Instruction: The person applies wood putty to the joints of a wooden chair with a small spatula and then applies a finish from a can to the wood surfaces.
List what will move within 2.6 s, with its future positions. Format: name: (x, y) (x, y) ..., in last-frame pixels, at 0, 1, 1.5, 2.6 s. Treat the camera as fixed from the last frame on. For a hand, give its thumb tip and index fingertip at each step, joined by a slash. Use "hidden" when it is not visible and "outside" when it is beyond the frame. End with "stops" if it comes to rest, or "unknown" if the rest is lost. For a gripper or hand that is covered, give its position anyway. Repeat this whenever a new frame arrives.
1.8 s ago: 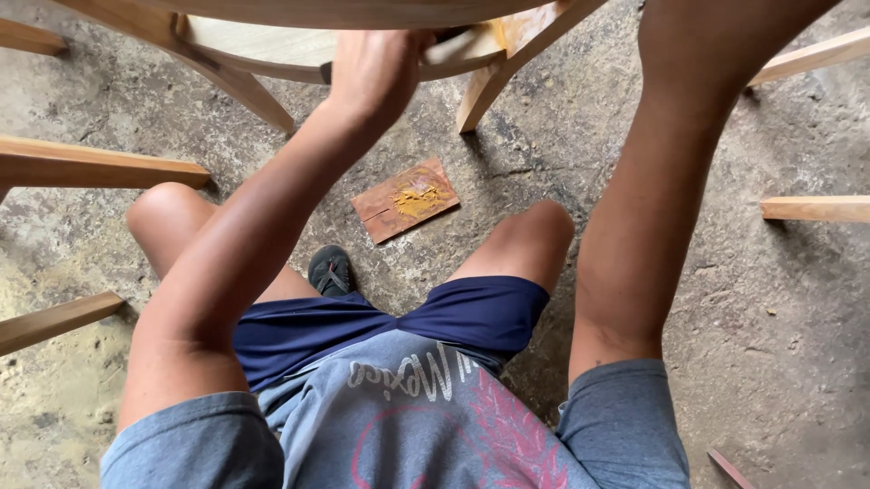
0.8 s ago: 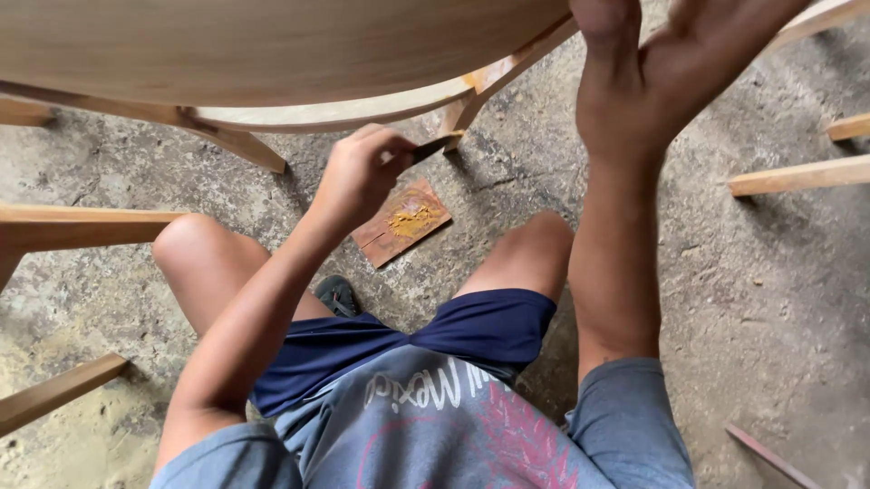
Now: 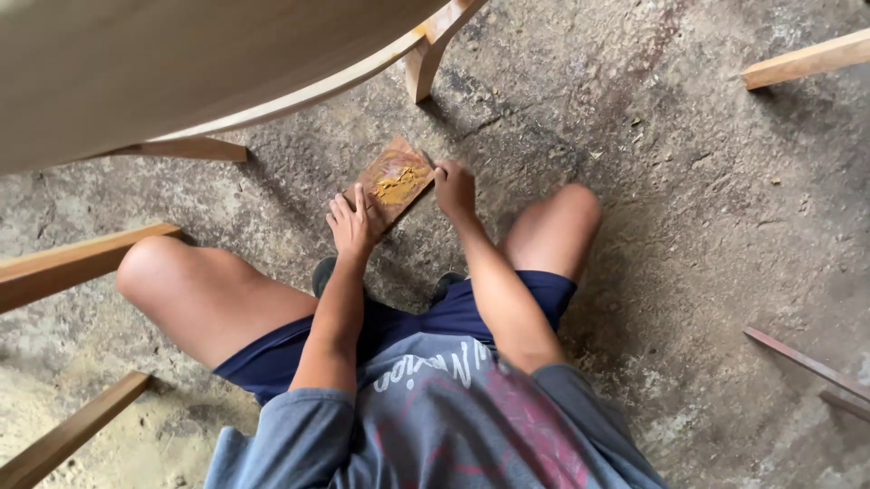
small metal spatula: (432, 162) (438, 173) (438, 138) (398, 77)
wooden chair with curved backrest: (217, 82) (217, 82) (217, 82) outside
left hand: (371, 217)/(354, 182) (367, 206)/(354, 167) (395, 207)/(368, 137) unknown
right hand: (442, 167)/(440, 160) (440, 189)/(441, 188) (448, 175)/(448, 141) (408, 84)/(401, 35)

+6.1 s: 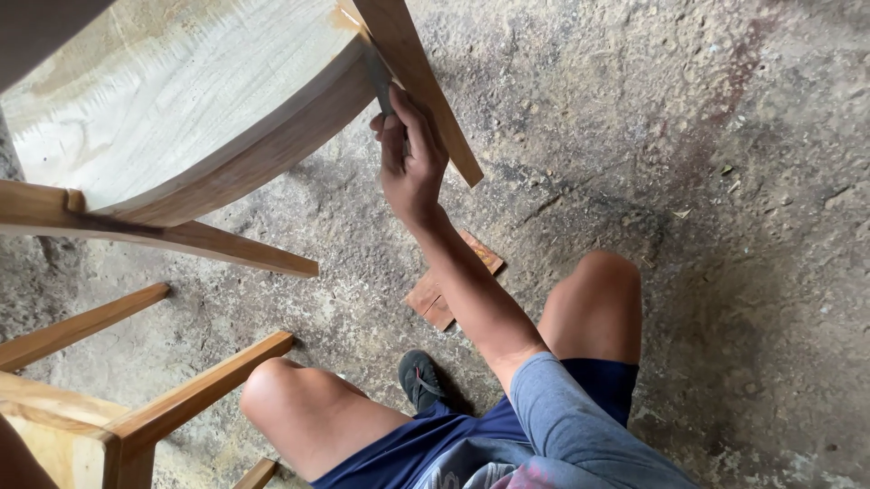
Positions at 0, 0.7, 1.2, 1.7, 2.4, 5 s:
small metal spatula: (383, 88) (385, 194) (413, 255) (415, 229) (458, 293) (333, 43)
wooden chair with curved backrest: hidden (209, 267) (247, 315) (226, 360) (177, 478) hidden
right hand: (393, 121)/(391, 95) (393, 216)/(378, 196) (425, 291)/(415, 272) (425, 262)/(416, 241) (455, 290)/(451, 271) (323, 89)/(331, 52)

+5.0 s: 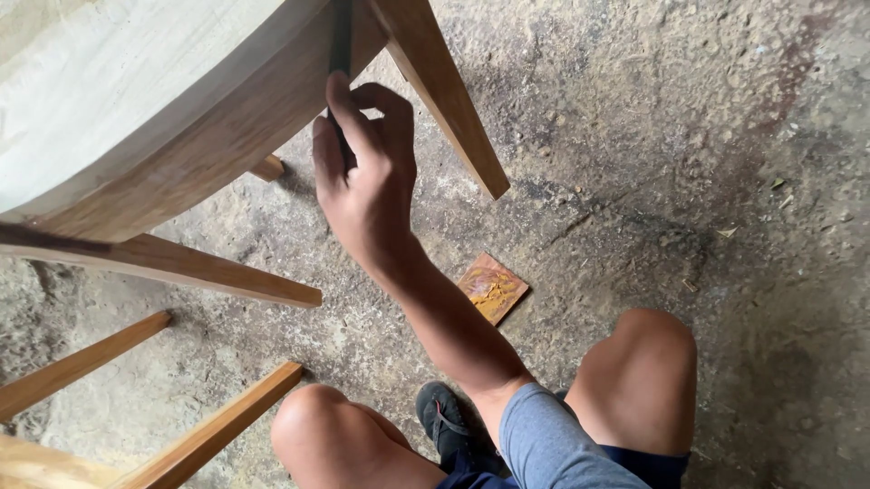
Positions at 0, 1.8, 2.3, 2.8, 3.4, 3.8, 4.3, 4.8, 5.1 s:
small metal spatula: (340, 65) (351, 97) (394, 206) (519, 250) hidden hidden hidden hidden hidden
wooden chair with curved backrest: hidden hidden hidden (281, 265) (327, 320) stops
right hand: (329, 119)/(338, 76) (338, 141)/(345, 92) (384, 226)/(376, 192) (551, 291)/(535, 266) (563, 308)/(559, 286) (553, 303)/(551, 289) (554, 304)/(554, 294) (559, 327)/(562, 318) (566, 356)/(565, 345)

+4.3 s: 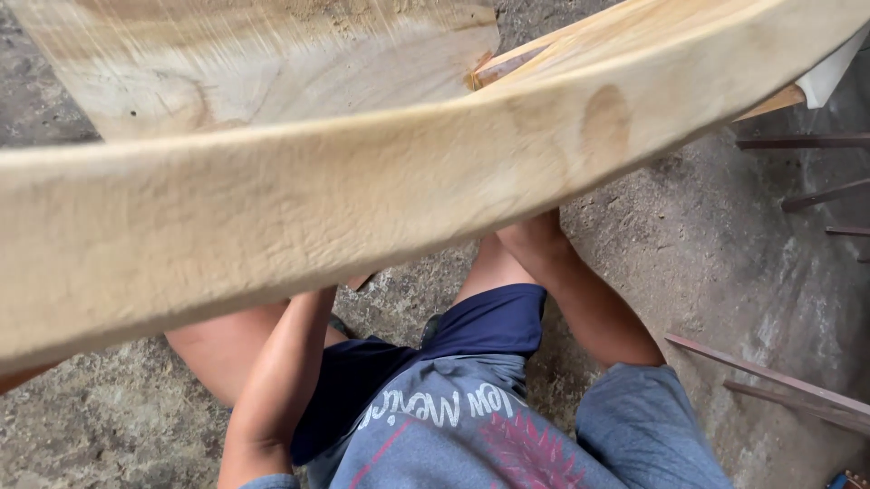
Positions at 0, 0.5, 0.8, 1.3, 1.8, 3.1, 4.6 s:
small metal spatula: hidden hidden hidden (507, 127) (494, 123) hidden outside
left hand: (351, 195)/(343, 184) (425, 189)/(407, 159) (405, 225)/(395, 203) (351, 265)/(317, 236) (359, 277)/(329, 238) (342, 229)/(343, 228) unknown
right hand: (499, 176)/(500, 168) (502, 191)/(504, 184) (519, 195)/(521, 185) (507, 166)/(514, 142) (504, 153)/(504, 131) (494, 266)/(495, 272) outside

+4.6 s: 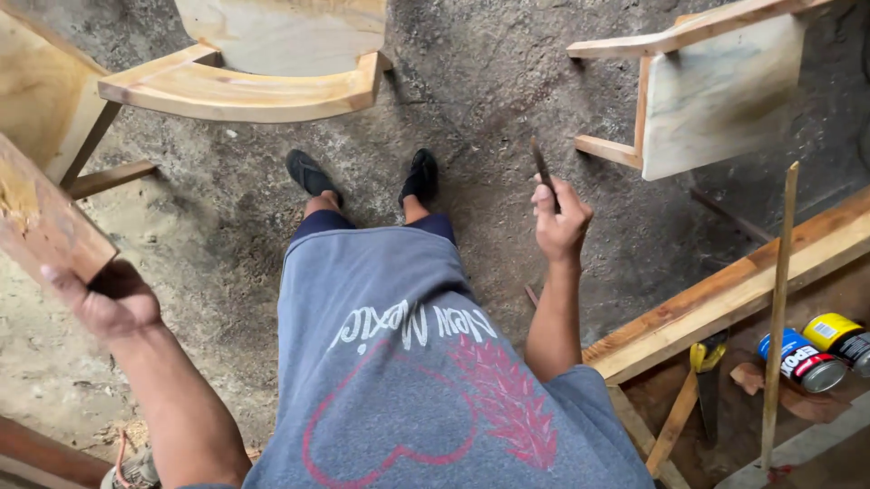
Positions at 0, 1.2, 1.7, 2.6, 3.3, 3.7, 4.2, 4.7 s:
small metal spatula: (544, 173) outside outside (364, 4) (365, 38) (364, 36) (377, 32) (378, 35)
wooden board with yellow putty: (41, 217) outside outside (467, 110) (474, 123) (477, 125) (480, 116) (476, 100)
left hand: (38, 281)/(34, 238) (157, 66)/(156, 66) (277, 35)/(272, 42) (473, 144)/(478, 150) (471, 145)/(478, 149) (473, 146)/(481, 150) (476, 138)/(482, 142) (482, 125)/(490, 131)
right hand: (535, 186)/(533, 177) (482, 6)/outside outside outside (378, 30)/(369, 32) (378, 24)/(365, 30) (394, 23)/(380, 30) (394, 25)/(381, 32)

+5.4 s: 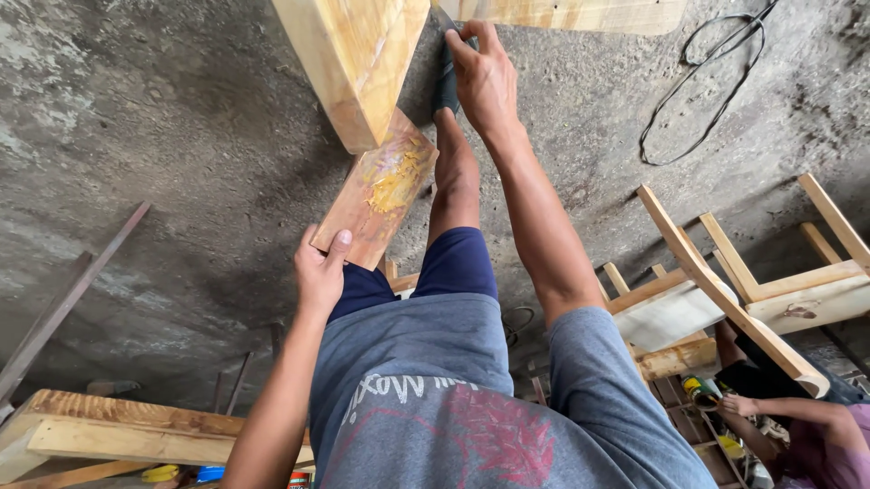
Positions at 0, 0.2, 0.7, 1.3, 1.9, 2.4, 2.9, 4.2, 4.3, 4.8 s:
small metal spatula: (447, 23) (455, 27) (457, 12) outside outside outside outside outside outside outside
wooden board with yellow putty: (377, 192) (378, 195) (390, 192) (439, 151) (443, 129) (445, 129) (438, 121) (437, 140) (433, 145) (414, 177)
left hand: (347, 232)/(341, 229) (349, 233)/(343, 231) (360, 225)/(353, 224) (410, 197)/(400, 192) (410, 187)/(396, 181) (407, 193)/(398, 181) (398, 187)/(391, 182) (393, 194)/(387, 195) (393, 196)/(388, 197) (382, 211)/(376, 206)
right hand: (462, 54)/(450, 33) (475, 51)/(464, 34) (493, 12)/outside outside outside outside outside outside outside outside

